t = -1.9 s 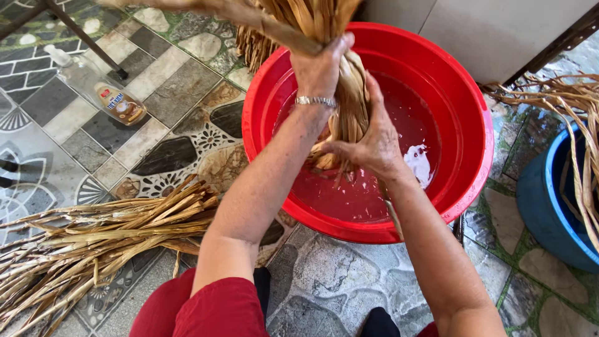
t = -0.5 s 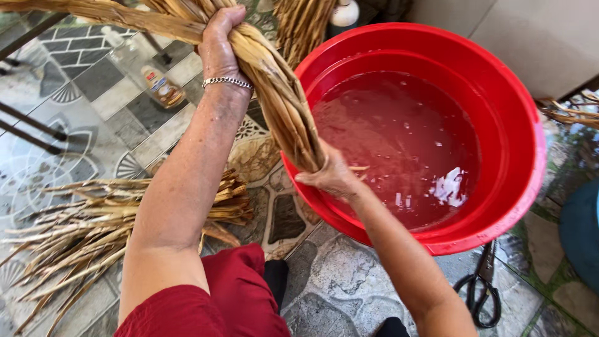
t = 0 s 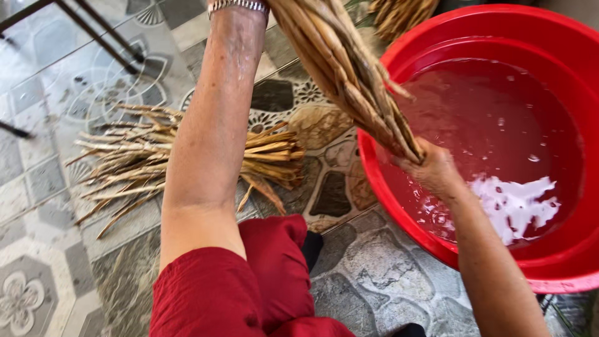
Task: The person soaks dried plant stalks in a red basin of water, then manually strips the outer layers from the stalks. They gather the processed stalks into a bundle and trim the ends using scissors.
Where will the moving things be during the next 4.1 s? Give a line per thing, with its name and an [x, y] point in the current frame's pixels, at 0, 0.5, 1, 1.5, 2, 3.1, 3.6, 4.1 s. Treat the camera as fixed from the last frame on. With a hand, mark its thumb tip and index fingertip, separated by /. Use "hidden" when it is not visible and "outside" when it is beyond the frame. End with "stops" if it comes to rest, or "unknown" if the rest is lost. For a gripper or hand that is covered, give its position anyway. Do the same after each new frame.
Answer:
bundle of wet tan plant stalks: [314, 33] [224, 23] [233, 10] outside [244, 9] [281, 31] [282, 32] [272, 54]
right hand: [393, 160]/[397, 150] [412, 161]/[415, 164] [417, 140]/[421, 141] [343, 140]/[352, 143] [373, 191]/[386, 198] [454, 246]/[467, 251] [458, 241]/[472, 251] [517, 237]/[517, 237]

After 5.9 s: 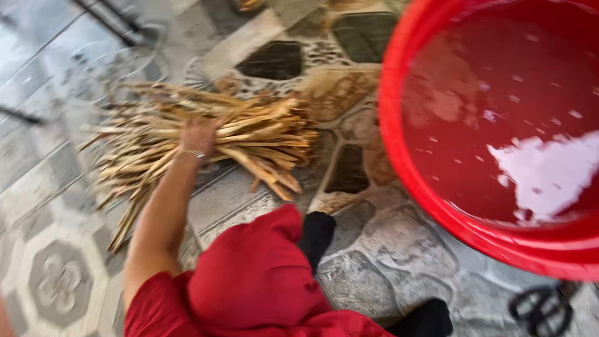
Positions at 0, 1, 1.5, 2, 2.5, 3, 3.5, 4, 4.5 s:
bundle of wet tan plant stalks: [211, 131] [212, 138] [191, 143] [213, 127] [225, 142] [219, 148] [229, 140] [233, 135] [232, 142]
bunch of tan stalks with pale tips: [229, 148] [229, 148] [229, 148] [229, 148] [229, 148] [229, 148] [229, 148] [200, 104] [196, 115]
large black scissors: [552, 300] hidden hidden [323, 77] [191, 121] [196, 49] [214, 74] [218, 92] [205, 108]
left hand: [208, 144]/[217, 120] [219, 160]/[205, 115] [220, 162]/[205, 150] [239, 138]/[256, 146] [243, 143]/[264, 140] [250, 152]/[265, 146] [262, 148]/[280, 140] [261, 138]/[279, 138] [248, 154]/[275, 142]

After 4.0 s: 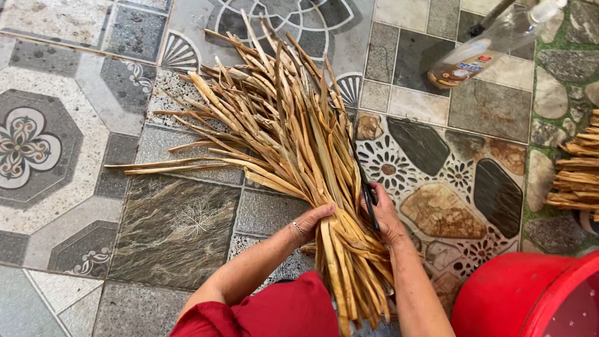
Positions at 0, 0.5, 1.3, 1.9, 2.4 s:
bundle of wet tan plant stalks: [309, 178] [310, 195] [341, 174] [449, 145] [415, 172]
bunch of tan stalks with pale tips: [329, 164] [332, 193] [364, 204] outside [562, 202]
large black scissors: [365, 185] [353, 197] [395, 175] [578, 151] outside
left hand: [332, 209]/[339, 212] [316, 220]/[339, 221] [354, 208]/[374, 202] [452, 185]/[463, 188] [420, 193]/[441, 186]
right hand: [359, 197]/[365, 186] [349, 219]/[362, 202] [387, 209]/[410, 178] [529, 195]/[595, 154] outside

